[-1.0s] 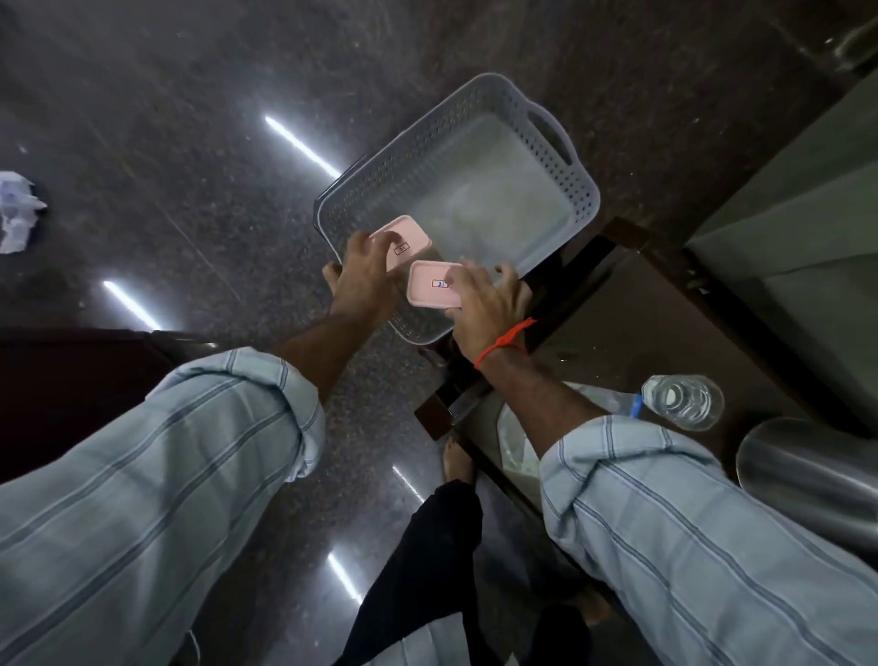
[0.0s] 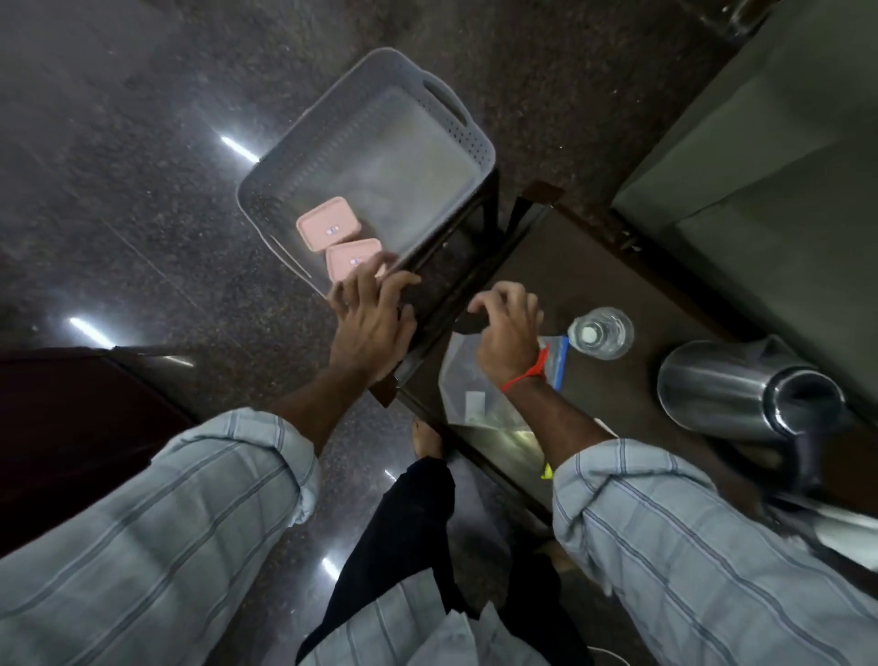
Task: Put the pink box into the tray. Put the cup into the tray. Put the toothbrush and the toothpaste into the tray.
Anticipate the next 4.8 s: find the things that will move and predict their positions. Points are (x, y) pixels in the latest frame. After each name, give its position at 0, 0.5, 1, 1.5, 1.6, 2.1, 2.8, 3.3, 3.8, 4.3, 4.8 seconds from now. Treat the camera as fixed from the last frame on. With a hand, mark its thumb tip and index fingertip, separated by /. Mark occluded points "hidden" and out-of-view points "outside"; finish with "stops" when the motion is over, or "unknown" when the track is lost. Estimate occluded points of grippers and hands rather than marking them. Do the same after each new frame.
white cup: hidden (597, 456) (593, 451) (497, 300) (432, 237) (365, 169) (374, 180) stops
white cup: hidden (610, 504) (602, 499) (553, 364) (506, 302) (404, 203) (407, 218) stops
yellow toothbrush: (547, 471) (547, 471) (547, 471) (547, 471) (547, 471) (547, 471) (547, 471) (547, 471) (565, 447) (498, 273) (405, 154)
white toothpaste tube: hidden (662, 472) (662, 472) (662, 472) (662, 472) (662, 472) (662, 472) (662, 472) (627, 444) (548, 286) (440, 179)
left hand: (408, 311)/(408, 279) (565, 475)/(565, 450) (587, 470)/(578, 459) (496, 331)/(491, 319) (436, 267)/(430, 258) (369, 188)/(363, 181) (400, 245)/(406, 198) (530, 431)/(527, 403) (565, 468)/(544, 458) (510, 288)/(498, 302) (424, 166)/(425, 181)
right hand: (491, 333)/(474, 318) (628, 486)/(632, 469) (615, 512)/(606, 491) (583, 376)/(569, 366) (542, 315)/(527, 305) (430, 203)/(415, 190) (513, 260)/(498, 244) (592, 463)/(631, 454) (615, 454)/(616, 458) (544, 290)/(552, 275) (463, 167)/(457, 151)

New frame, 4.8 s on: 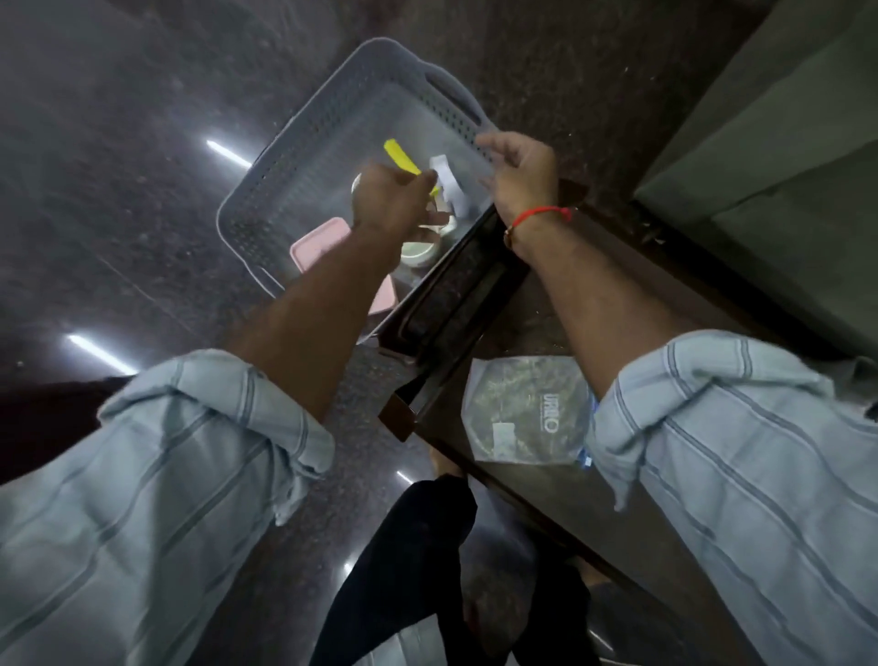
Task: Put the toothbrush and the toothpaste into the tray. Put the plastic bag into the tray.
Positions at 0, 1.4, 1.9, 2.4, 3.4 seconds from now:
yellow toothbrush: (409, 165) (424, 188) hidden hidden hidden
clear plastic bag with blue zip: (528, 409) (540, 393) (333, 195) (308, 196) (313, 189)
left hand: (432, 178)/(434, 194) (477, 402)/(467, 417) (271, 257)/(242, 237) (334, 268)/(309, 243) (257, 235)/(265, 227)
right hand: (478, 174)/(469, 156) (588, 414)/(591, 421) (409, 177)/(415, 156) (365, 182)/(342, 155) (338, 196)/(344, 188)

